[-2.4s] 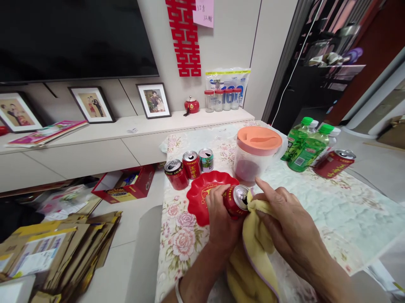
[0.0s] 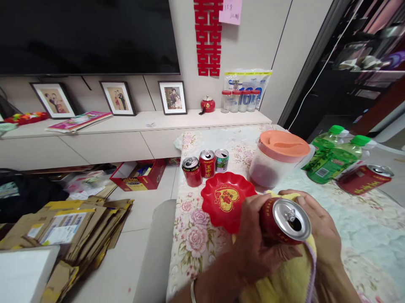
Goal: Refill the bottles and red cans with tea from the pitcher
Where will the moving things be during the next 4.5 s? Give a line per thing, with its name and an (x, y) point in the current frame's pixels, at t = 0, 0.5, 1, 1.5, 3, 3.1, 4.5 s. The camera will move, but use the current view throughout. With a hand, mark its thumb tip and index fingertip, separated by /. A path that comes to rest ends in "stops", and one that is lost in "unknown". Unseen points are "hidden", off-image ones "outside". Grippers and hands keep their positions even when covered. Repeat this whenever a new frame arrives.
red drink can: (283, 221) (254, 201) (259, 203) (249, 198) (264, 208) (265, 209) (267, 211)
yellow cloth: (286, 269) (267, 251) (267, 257) (267, 247) (284, 246) (283, 249) (282, 255)
left hand: (310, 260)/(271, 197) (271, 214)/(244, 186) (267, 218)/(246, 187) (264, 210)/(240, 191) (276, 222)/(256, 190) stops
right hand: (294, 195)/(284, 196) (278, 201)/(268, 197) (278, 197)/(265, 195) (276, 203)/(265, 196) (297, 211)/(287, 199) (294, 204)/(283, 197) (289, 199)/(278, 197)

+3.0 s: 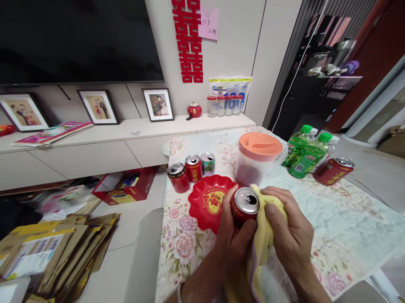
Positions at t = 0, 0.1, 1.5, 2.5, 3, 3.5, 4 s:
red drink can: (244, 206) (245, 207) (246, 208) (242, 204) (237, 203) stops
yellow cloth: (261, 240) (261, 242) (262, 249) (260, 240) (253, 246) (250, 247) (255, 236)
left hand: (254, 218)/(238, 189) (256, 220)/(238, 189) (253, 220)/(239, 190) (252, 214)/(234, 186) (243, 212)/(229, 186) (248, 211)/(230, 184) (249, 211)/(233, 186)
right hand: (271, 205)/(263, 196) (269, 199)/(261, 194) (266, 196)/(257, 194) (267, 207)/(259, 199) (254, 195)/(247, 197) (251, 197)/(247, 198) (260, 210)/(256, 196)

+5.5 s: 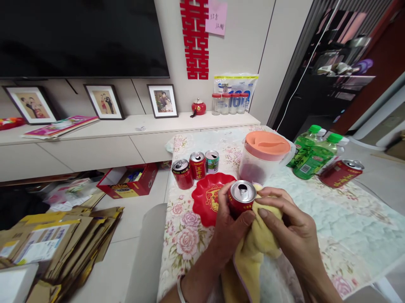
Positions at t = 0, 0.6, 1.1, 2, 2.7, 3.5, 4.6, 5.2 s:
red drink can: (241, 198) (233, 194) (244, 198) (236, 193) (244, 198) (240, 195) (239, 194) (243, 197)
left hand: (254, 210)/(236, 186) (243, 205)/(225, 181) (257, 212)/(238, 184) (247, 206)/(230, 181) (259, 213)/(239, 186) (248, 208)/(233, 181) (246, 206)/(234, 182) (255, 209)/(235, 180)
right hand: (261, 209)/(257, 202) (251, 198)/(247, 197) (268, 202)/(268, 198) (253, 199)/(251, 199) (268, 211)/(265, 205) (254, 199)/(252, 199) (260, 199)/(257, 198) (264, 202)/(263, 200)

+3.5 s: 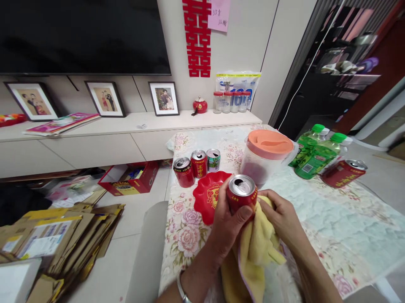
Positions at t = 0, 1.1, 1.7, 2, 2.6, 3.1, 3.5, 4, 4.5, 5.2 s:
left hand: (250, 206)/(234, 180) (249, 205)/(236, 180) (257, 208)/(237, 179) (259, 211)/(241, 181) (252, 205)/(233, 179) (263, 213)/(242, 184) (254, 207)/(240, 180) (261, 210)/(243, 183) (262, 212)/(244, 184) (258, 208)/(236, 180)
right hand: (256, 197)/(253, 198) (262, 198)/(259, 197) (266, 201)/(265, 198) (269, 211)/(266, 204) (256, 202)/(252, 201) (269, 206)/(268, 201) (274, 208)/(265, 202) (271, 202)/(272, 197) (273, 208)/(272, 204) (260, 201)/(260, 200)

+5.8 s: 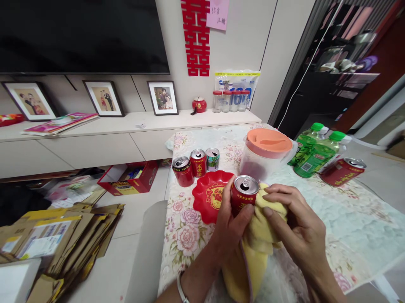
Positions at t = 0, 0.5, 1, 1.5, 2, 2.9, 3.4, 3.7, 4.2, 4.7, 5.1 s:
red drink can: (244, 194) (233, 189) (245, 195) (238, 188) (244, 193) (239, 190) (241, 191) (247, 196) (255, 203) (258, 208) (238, 190)
yellow cloth: (256, 236) (251, 243) (257, 237) (251, 244) (255, 240) (250, 245) (252, 244) (256, 242) (266, 239) (262, 248) (249, 243)
left hand: (251, 203)/(235, 178) (243, 197)/(231, 180) (259, 210)/(239, 180) (242, 197)/(229, 175) (256, 208)/(236, 180) (247, 200)/(233, 177) (253, 205)/(235, 178) (260, 213)/(240, 180) (267, 226)/(250, 184) (273, 229)/(255, 187) (250, 203)/(233, 178)
right hand: (267, 208)/(266, 200) (256, 204)/(253, 201) (270, 206)/(273, 195) (258, 209)/(257, 204) (266, 203)/(268, 198) (257, 212)/(256, 209) (259, 207)/(258, 203) (267, 209)/(268, 203) (280, 198)/(283, 192) (284, 210)/(277, 204) (262, 201)/(259, 198)

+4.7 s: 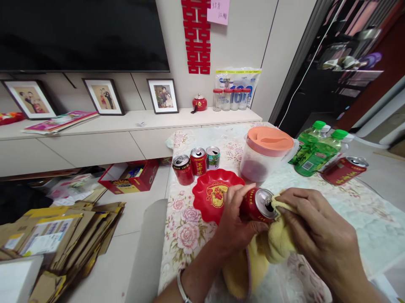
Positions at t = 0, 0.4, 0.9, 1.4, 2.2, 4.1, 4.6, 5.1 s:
red drink can: (258, 206) (238, 188) (249, 197) (226, 183) (259, 207) (233, 179) (235, 180) (237, 182)
yellow cloth: (263, 247) (250, 242) (258, 239) (250, 238) (281, 245) (253, 228) (255, 237) (254, 237)
left hand: (274, 228)/(255, 186) (250, 202)/(234, 176) (260, 216)/(244, 180) (238, 192)/(220, 175) (269, 233)/(255, 187) (244, 185)/(215, 164) unknown
right hand: (285, 209)/(277, 203) (262, 199)/(259, 196) (266, 190)/(265, 186) (251, 204)/(243, 188) (269, 191)/(266, 188) (262, 192)/(242, 185) (253, 213)/(236, 194) (254, 208)/(240, 193)

